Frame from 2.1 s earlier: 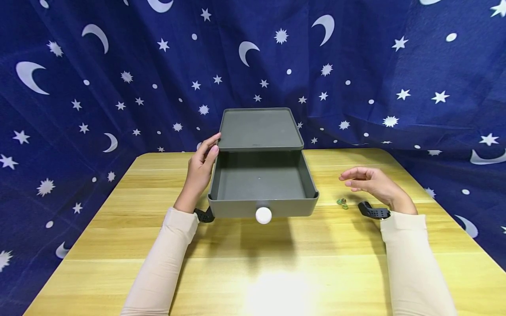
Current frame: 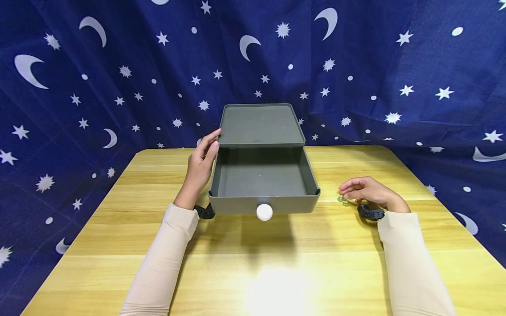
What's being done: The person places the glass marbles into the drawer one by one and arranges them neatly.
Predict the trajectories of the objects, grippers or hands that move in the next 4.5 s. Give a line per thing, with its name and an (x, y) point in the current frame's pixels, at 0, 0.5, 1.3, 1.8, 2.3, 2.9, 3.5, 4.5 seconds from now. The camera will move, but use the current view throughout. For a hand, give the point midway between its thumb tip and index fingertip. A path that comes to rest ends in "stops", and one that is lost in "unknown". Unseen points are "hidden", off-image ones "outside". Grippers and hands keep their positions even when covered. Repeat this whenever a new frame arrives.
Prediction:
dark brown glass marble: (345, 197) (345, 197) (345, 197) (345, 197) (344, 196) (344, 193) (345, 189) (343, 183)

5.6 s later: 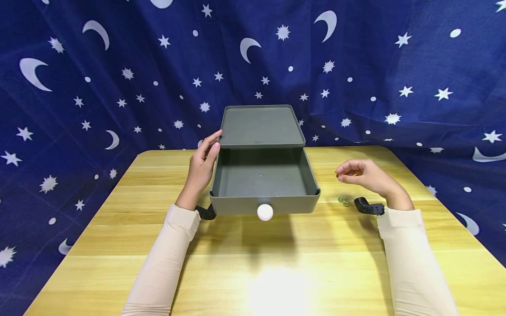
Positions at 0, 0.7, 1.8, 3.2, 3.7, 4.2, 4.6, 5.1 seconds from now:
dark brown glass marble: (338, 176) (335, 172) (329, 169) (317, 164) (311, 163) (301, 165) (298, 162) (283, 186)
right hand: (347, 178) (345, 174) (339, 172) (326, 167) (320, 165) (310, 168) (304, 166) (304, 165)

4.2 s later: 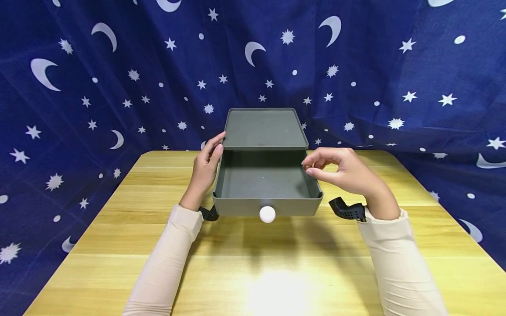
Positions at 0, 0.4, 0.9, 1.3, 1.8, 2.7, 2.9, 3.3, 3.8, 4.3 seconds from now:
dark brown glass marble: (304, 168) (301, 165) (286, 188) hidden hidden hidden hidden hidden hidden hidden
right hand: (314, 171) (307, 168) (307, 168) (315, 167) (332, 163) (344, 170) (345, 172) (350, 177) (352, 181) (350, 187)

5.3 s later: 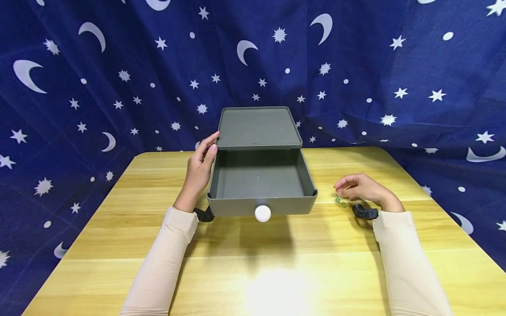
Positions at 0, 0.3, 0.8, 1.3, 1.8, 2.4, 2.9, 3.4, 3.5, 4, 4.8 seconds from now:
green glass marble: (338, 200) (338, 200) (338, 200) (337, 199) (337, 199) (336, 198) (336, 187) (334, 182) (334, 181) (332, 175) (326, 172)
right hand: (346, 193) (346, 195) (345, 198) (344, 201) (343, 202) (343, 200) (343, 190) (341, 185) (340, 184) (340, 178) (334, 175)

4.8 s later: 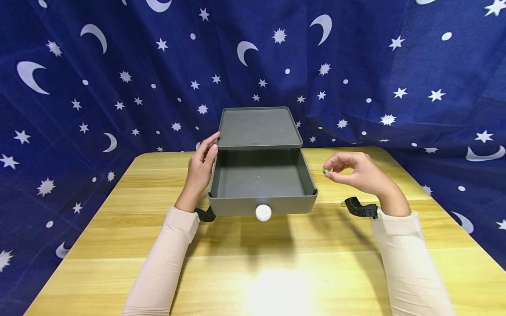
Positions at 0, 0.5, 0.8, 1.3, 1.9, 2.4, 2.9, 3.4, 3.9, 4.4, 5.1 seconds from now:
green glass marble: (326, 171) (324, 170) (321, 168) (313, 165) (299, 170) (296, 169) hidden hidden hidden hidden hidden
right hand: (334, 174) (333, 172) (331, 171) (322, 169) (307, 173) (303, 171) (303, 171) (305, 171) (324, 169) (337, 167) (346, 166)

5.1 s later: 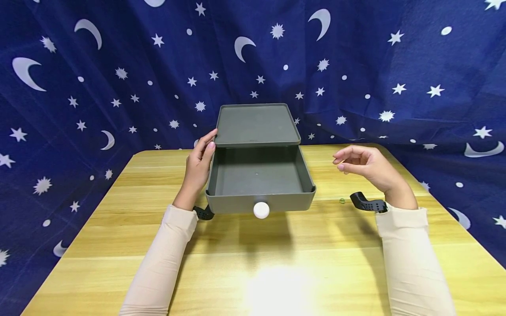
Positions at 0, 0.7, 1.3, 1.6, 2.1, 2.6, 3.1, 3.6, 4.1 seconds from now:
right hand: (344, 163) (348, 169) (349, 175) (348, 179) (348, 187) (349, 194) (349, 199) (348, 202) (349, 204)

